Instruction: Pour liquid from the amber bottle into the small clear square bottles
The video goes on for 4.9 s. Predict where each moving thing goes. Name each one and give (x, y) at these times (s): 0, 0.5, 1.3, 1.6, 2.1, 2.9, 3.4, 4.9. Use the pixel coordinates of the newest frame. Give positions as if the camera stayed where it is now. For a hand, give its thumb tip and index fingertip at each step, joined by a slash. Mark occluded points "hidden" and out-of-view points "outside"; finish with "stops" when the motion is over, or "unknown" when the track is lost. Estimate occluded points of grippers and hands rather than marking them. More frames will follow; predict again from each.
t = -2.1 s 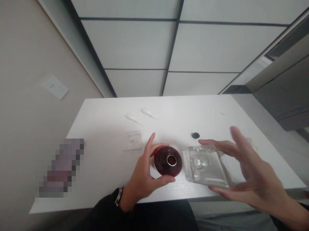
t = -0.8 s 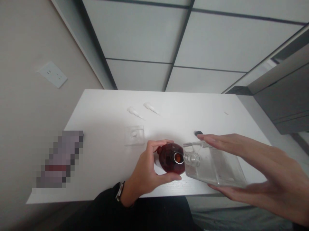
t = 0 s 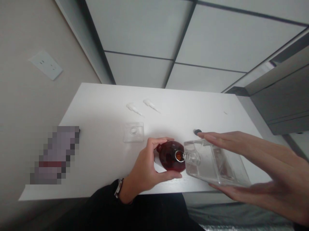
right hand: (213, 177)/(203, 138) (214, 178)/(203, 138) (212, 177)/(200, 135) (214, 176)/(203, 137) (217, 173)/(202, 139) (222, 172)/(204, 139) (217, 174)/(202, 139) (214, 171)/(198, 137)

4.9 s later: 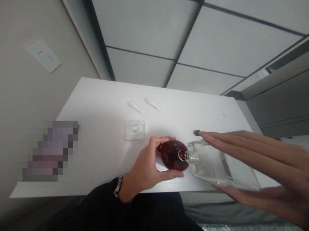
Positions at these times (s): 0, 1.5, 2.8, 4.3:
left hand: (187, 178)/(169, 142) (187, 178)/(170, 142) (188, 178)/(170, 141) (181, 176)/(168, 143)
right hand: (217, 171)/(206, 137) (224, 171)/(208, 137) (219, 173)/(201, 139) (213, 175)/(197, 137)

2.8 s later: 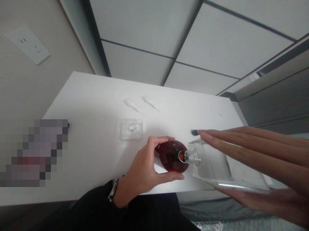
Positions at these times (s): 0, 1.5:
left hand: (187, 179)/(168, 141) (180, 178)/(166, 143)
right hand: (221, 174)/(205, 139) (214, 177)/(199, 138)

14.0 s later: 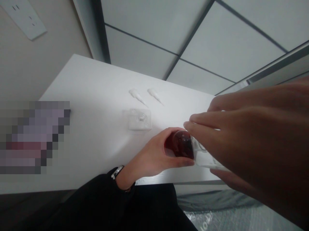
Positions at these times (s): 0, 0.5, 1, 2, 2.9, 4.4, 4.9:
amber glass bottle: hidden (181, 144) (180, 147) (180, 158) (180, 158) (146, 165) hidden
clear square bottle: hidden hidden (229, 144) (164, 126) (154, 127) stops
clear square bottle: (138, 120) (138, 120) (138, 120) (145, 123) (138, 124) stops
crumpled white tissue: hidden hidden hidden (232, 142) (232, 142) (178, 133) (190, 147)

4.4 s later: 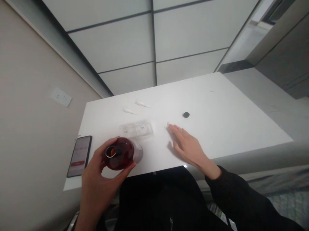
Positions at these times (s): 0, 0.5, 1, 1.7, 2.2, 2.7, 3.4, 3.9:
amber glass bottle: (122, 153) hidden hidden (126, 154) (168, 126) (167, 121) (166, 121) (183, 134)
clear square bottle: (127, 131) (127, 131) (127, 131) (127, 131) (127, 131) (127, 131) (126, 152) (157, 154)
crumpled white tissue: (169, 126) (182, 135) (198, 145) (179, 140) (235, 120) (235, 122) (225, 121) (225, 121)
right hand: (175, 143)/(168, 128) (133, 181)/(128, 164) (202, 163)/(196, 148) (184, 155)/(177, 143) (233, 127)/(239, 116) (243, 128)/(241, 128) (161, 132)/(166, 110) (174, 145)/(176, 125)

